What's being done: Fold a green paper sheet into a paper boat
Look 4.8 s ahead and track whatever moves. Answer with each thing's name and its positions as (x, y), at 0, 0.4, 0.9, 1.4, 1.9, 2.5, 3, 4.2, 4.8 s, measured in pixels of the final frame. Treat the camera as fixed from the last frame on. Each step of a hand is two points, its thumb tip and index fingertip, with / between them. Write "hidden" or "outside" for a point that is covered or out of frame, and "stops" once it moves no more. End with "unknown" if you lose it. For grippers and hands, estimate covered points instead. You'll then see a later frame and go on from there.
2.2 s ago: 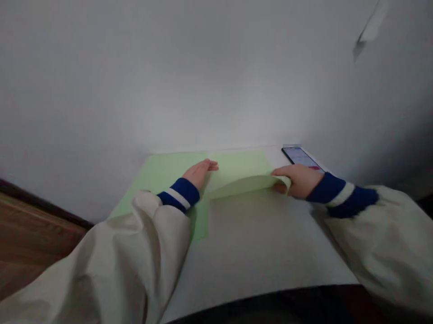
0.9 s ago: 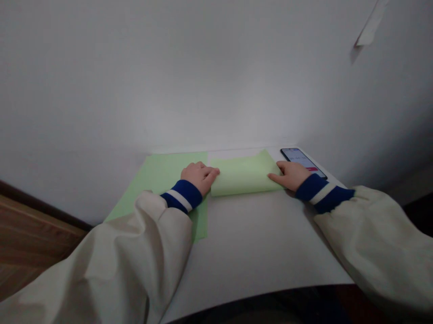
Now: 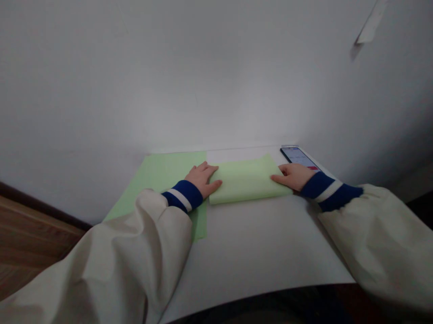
light green paper sheet: (246, 181) (247, 185) (247, 185) (246, 184) (248, 187) (248, 191) (251, 196) (254, 199) (249, 194)
left hand: (220, 181)/(216, 168) (220, 184)/(215, 166) (220, 182)/(214, 162) (218, 172)/(214, 172) (216, 172)/(218, 166) (217, 171)/(220, 166) (222, 173)/(224, 168) (229, 173)/(229, 168) (221, 172)/(223, 167)
right hand: (272, 176)/(278, 182) (272, 179)/(277, 180) (273, 177)/(277, 178) (273, 175)/(277, 178) (274, 172)/(282, 175) (271, 180)/(266, 154) (257, 185)/(241, 167) (242, 171)/(235, 166) (259, 173)/(251, 167)

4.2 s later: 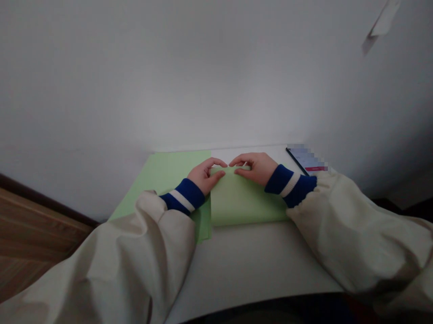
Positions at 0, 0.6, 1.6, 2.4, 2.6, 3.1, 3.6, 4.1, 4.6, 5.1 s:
light green paper sheet: (248, 197) (244, 193) (245, 188) stops
left hand: (224, 172)/(225, 167) (216, 171)/(219, 167) (212, 169)/(214, 167) (203, 175)/(215, 174) (206, 176)/(217, 175) (222, 182)/(217, 176) (224, 194)/(217, 176) (226, 199)/(219, 175) (227, 197)/(236, 188) (228, 201)/(234, 188)
right hand: (236, 170)/(230, 166) (253, 173)/(246, 167) (267, 166)/(263, 166) (269, 163)/(260, 167) (269, 164)/(260, 167) (257, 177)/(261, 169) (258, 182)/(259, 169) (259, 187)/(259, 172) (259, 188)/(252, 183) (261, 198)/(250, 184)

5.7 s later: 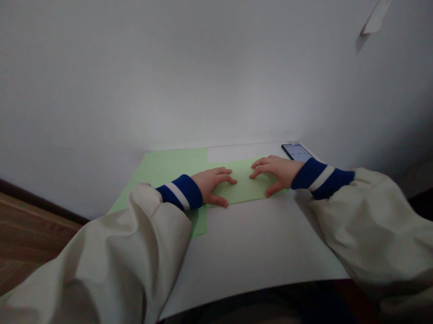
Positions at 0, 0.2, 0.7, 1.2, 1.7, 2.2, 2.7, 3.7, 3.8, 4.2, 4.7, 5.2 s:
light green paper sheet: (244, 182) (245, 181) (245, 182) (244, 180) (240, 171) (241, 165) (240, 165) (240, 168) (241, 169) (241, 172) stops
left hand: (227, 207)/(235, 182) (224, 210)/(235, 179) (219, 210)/(229, 176) (218, 205)/(229, 182) (223, 186)/(228, 177) (229, 185)/(242, 183) (231, 181)/(240, 181) (238, 188)/(238, 169) (236, 189)/(236, 168) (228, 192)/(229, 170) (216, 193)/(226, 174) (218, 194)/(225, 182)
right hand: (265, 196)/(251, 178) (267, 197)/(253, 178) (274, 198)/(259, 175) (276, 196)/(260, 174) (267, 182)/(252, 171) (250, 180)/(246, 181) (242, 182)/(247, 179) (244, 187)/(250, 174) (247, 187)/(253, 174) (261, 186)/(270, 175) (274, 187)/(281, 179) (270, 185)/(271, 175)

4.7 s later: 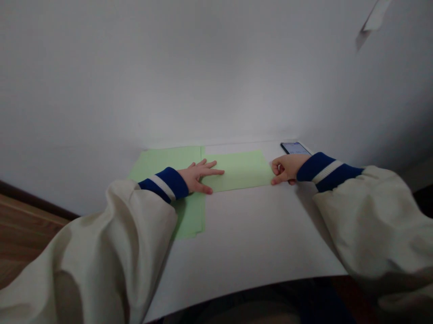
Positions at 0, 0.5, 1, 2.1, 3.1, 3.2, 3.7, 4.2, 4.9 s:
light green paper sheet: (236, 171) (236, 170) (235, 163) (236, 153) (234, 155) (234, 155) (233, 156) (235, 151) (233, 152)
left hand: (211, 192)/(222, 172) (213, 192)/(220, 180) (227, 185)/(230, 173) (235, 169)/(229, 170) (221, 162)/(228, 161) (219, 163)/(228, 161) (217, 164)/(224, 161) (222, 159)/(227, 157) (225, 159)/(224, 162)
right hand: (272, 185)/(279, 177) (267, 183)/(268, 173) (249, 182)/(246, 176) (240, 166)/(240, 167) (260, 166)/(260, 167) (264, 167)/(264, 168) (276, 164)/(276, 169) (252, 159)/(252, 162) (243, 162)/(240, 166)

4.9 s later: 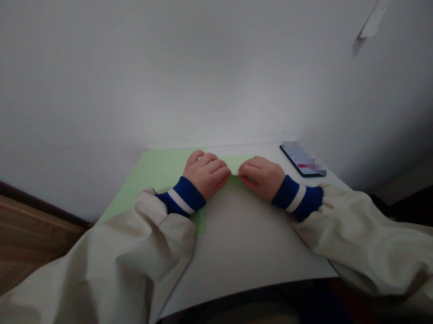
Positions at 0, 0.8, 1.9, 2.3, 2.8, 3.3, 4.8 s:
left hand: (228, 173)/(227, 175) (225, 175)/(222, 178) (213, 170)/(211, 172) (212, 173)/(218, 167) (219, 174)/(218, 176) (209, 169)/(210, 171) (221, 186)/(229, 184)
right hand: (243, 175)/(240, 178) (245, 176)/(241, 177) (256, 178)/(251, 178) (256, 177)/(253, 176) (257, 175)/(254, 175) (263, 174)/(261, 173) (256, 193)/(247, 186)

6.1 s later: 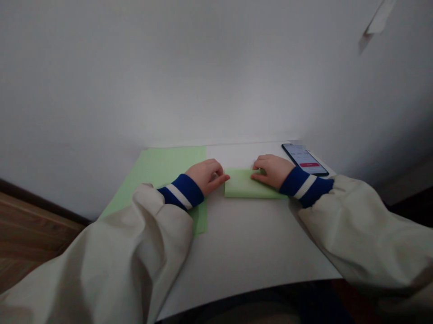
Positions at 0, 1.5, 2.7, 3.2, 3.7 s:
light green paper sheet: (250, 184) (247, 187) (247, 189) (249, 194) (248, 185)
left hand: (228, 177)/(223, 176) (223, 179)/(221, 175) (224, 180)/(220, 174) (227, 182)/(226, 179) (227, 169)/(229, 165)
right hand: (251, 176)/(254, 173) (248, 176)/(245, 172) (247, 177)/(246, 174) (247, 179)/(246, 178) (250, 170)/(251, 170)

